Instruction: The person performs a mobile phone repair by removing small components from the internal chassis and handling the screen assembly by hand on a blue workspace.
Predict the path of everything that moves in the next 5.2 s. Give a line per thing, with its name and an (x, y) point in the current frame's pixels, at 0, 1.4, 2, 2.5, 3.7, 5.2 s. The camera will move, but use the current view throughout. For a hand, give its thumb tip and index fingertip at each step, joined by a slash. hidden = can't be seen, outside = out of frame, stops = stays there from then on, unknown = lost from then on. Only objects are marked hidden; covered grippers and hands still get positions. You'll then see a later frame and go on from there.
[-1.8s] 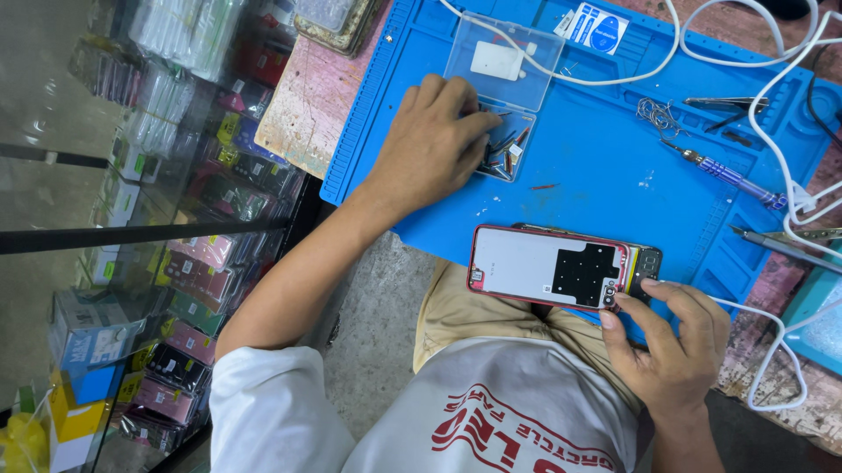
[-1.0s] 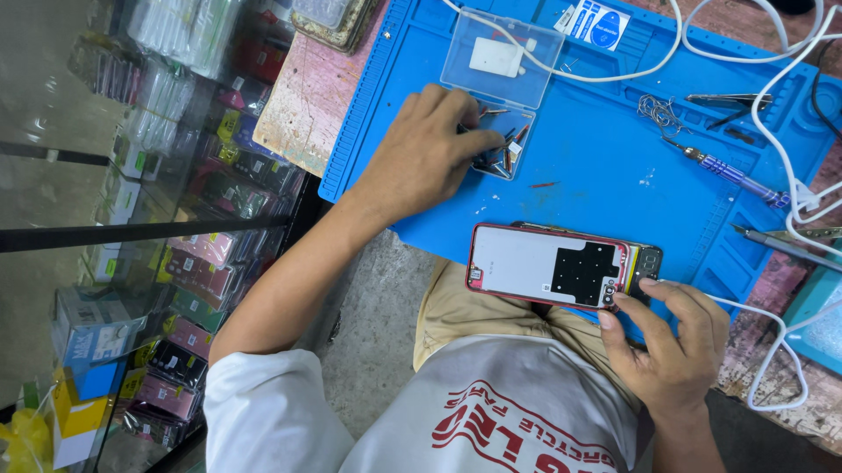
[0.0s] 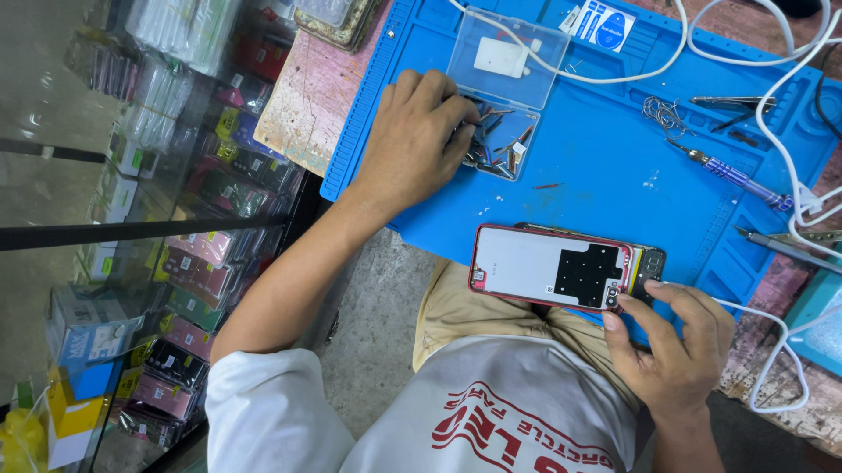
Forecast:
left hand: (469, 131)/(470, 118) (483, 157)/(499, 132) (487, 148)/(510, 128) (456, 148)/(488, 122) (493, 166)/(504, 150) (554, 392)/(550, 380)
right hand: (607, 309)/(622, 303) (612, 308)/(626, 302) (611, 307)/(625, 300) (609, 308)/(622, 302) (610, 306)/(624, 300) (568, 388)/(571, 380)

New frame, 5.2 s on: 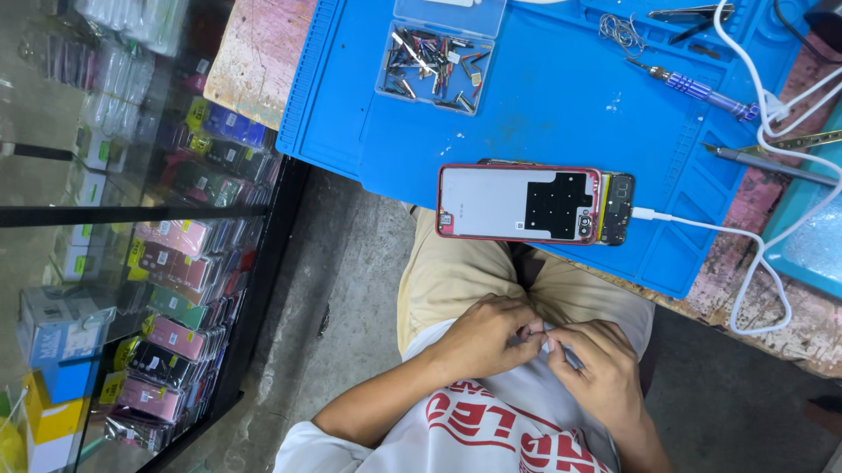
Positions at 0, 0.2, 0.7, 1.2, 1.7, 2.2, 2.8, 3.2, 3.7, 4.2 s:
left hand: (537, 346)/(533, 334) (534, 343)/(530, 334) (539, 301)/(541, 298) (528, 300)/(526, 298) (530, 302)/(532, 294) (529, 304)/(534, 296) (527, 309)/(527, 301) (492, 249)/(500, 231) (526, 189)/(540, 172) (535, 165)/(529, 156)
right hand: (553, 341)/(555, 331) (550, 336)/(555, 330) (538, 321)/(550, 296) (540, 308)/(541, 296) (541, 306)/(547, 297) (541, 312)/(541, 298) (539, 310)/(541, 300) (573, 340)/(574, 319) (539, 247)/(557, 218) (538, 246)/(556, 216)

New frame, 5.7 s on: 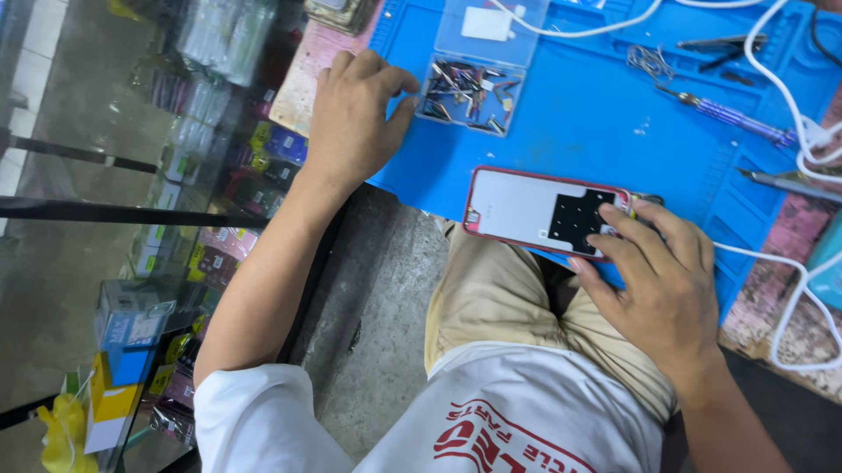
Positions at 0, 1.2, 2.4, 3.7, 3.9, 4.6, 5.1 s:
red phone back cover: (546, 214) (546, 214) (546, 214) (537, 207) (538, 202) stops
left hand: (411, 99)/(409, 84) (434, 115)/(456, 107) (485, 97)/(485, 88) (535, 217)/(541, 214) (541, 230)/(539, 227) (533, 237)/(536, 239) (526, 235)/(543, 237)

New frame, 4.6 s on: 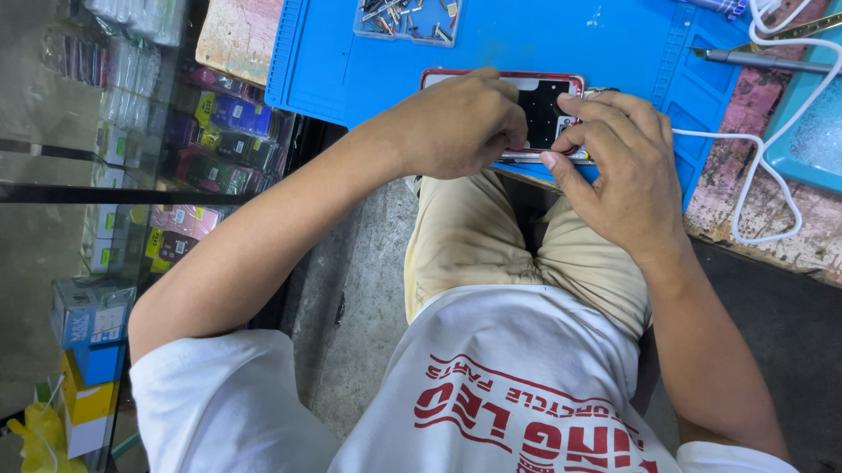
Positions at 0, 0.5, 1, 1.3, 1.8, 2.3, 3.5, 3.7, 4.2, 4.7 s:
red phone back cover: (503, 113) (504, 107) (506, 111) (502, 107) (505, 109) (513, 120) stops
left hand: (501, 148)/(505, 150) (493, 146)/(511, 145) (510, 116)/(531, 86) (517, 139)/(525, 123) (420, 12)/outside (378, 16)/outside outside (375, 8)/outside (344, 10)/outside outside
right hand: (546, 160)/(568, 154) (546, 157)/(568, 152) (551, 162)/(569, 152) (549, 160)/(565, 147) (555, 157)/(567, 147) (561, 162)/(572, 151) stops

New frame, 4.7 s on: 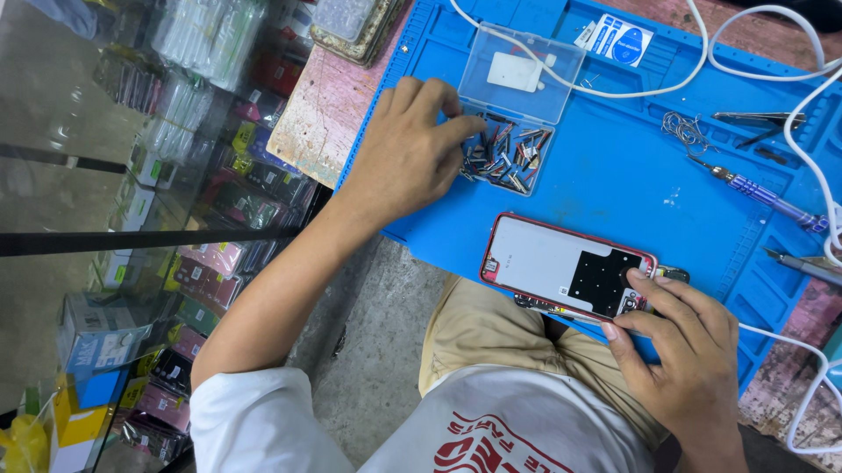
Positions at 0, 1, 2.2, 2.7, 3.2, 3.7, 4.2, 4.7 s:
red phone back cover: (568, 268) (566, 269) (565, 265) (565, 263) (567, 264) (570, 271) (591, 308) (591, 308)
left hand: (449, 147)/(475, 121) (454, 168)/(472, 137) (494, 141)/(493, 129) (490, 108)/(494, 106) (494, 114)/(514, 89) (550, 185)/(565, 177) (589, 260)/(595, 244) (583, 278)/(592, 260)
right hand: (610, 328)/(622, 326) (609, 328)/(622, 325) (605, 323)/(620, 320) (605, 322)/(619, 316) (604, 321)/(620, 316) (604, 325)/(625, 318) (624, 300)/(643, 294) (630, 302)/(641, 302)

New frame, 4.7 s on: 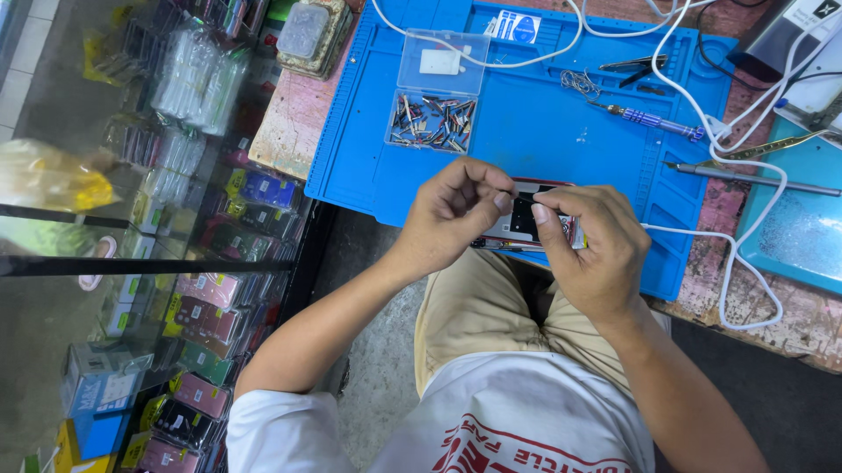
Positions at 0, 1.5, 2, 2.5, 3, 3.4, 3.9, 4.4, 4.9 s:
left hand: (501, 196)/(505, 180) (497, 228)/(497, 210) (511, 202)/(513, 187) (493, 202)/(489, 197) (500, 186)/(493, 178) (487, 194)/(488, 184) (494, 194)/(484, 195) (503, 185)/(489, 179) (501, 188)/(491, 183)
right hand: (541, 205)/(547, 199) (524, 205)/(531, 200) (564, 175)/(566, 169) (537, 195)/(542, 189) (535, 192)/(545, 194) stops

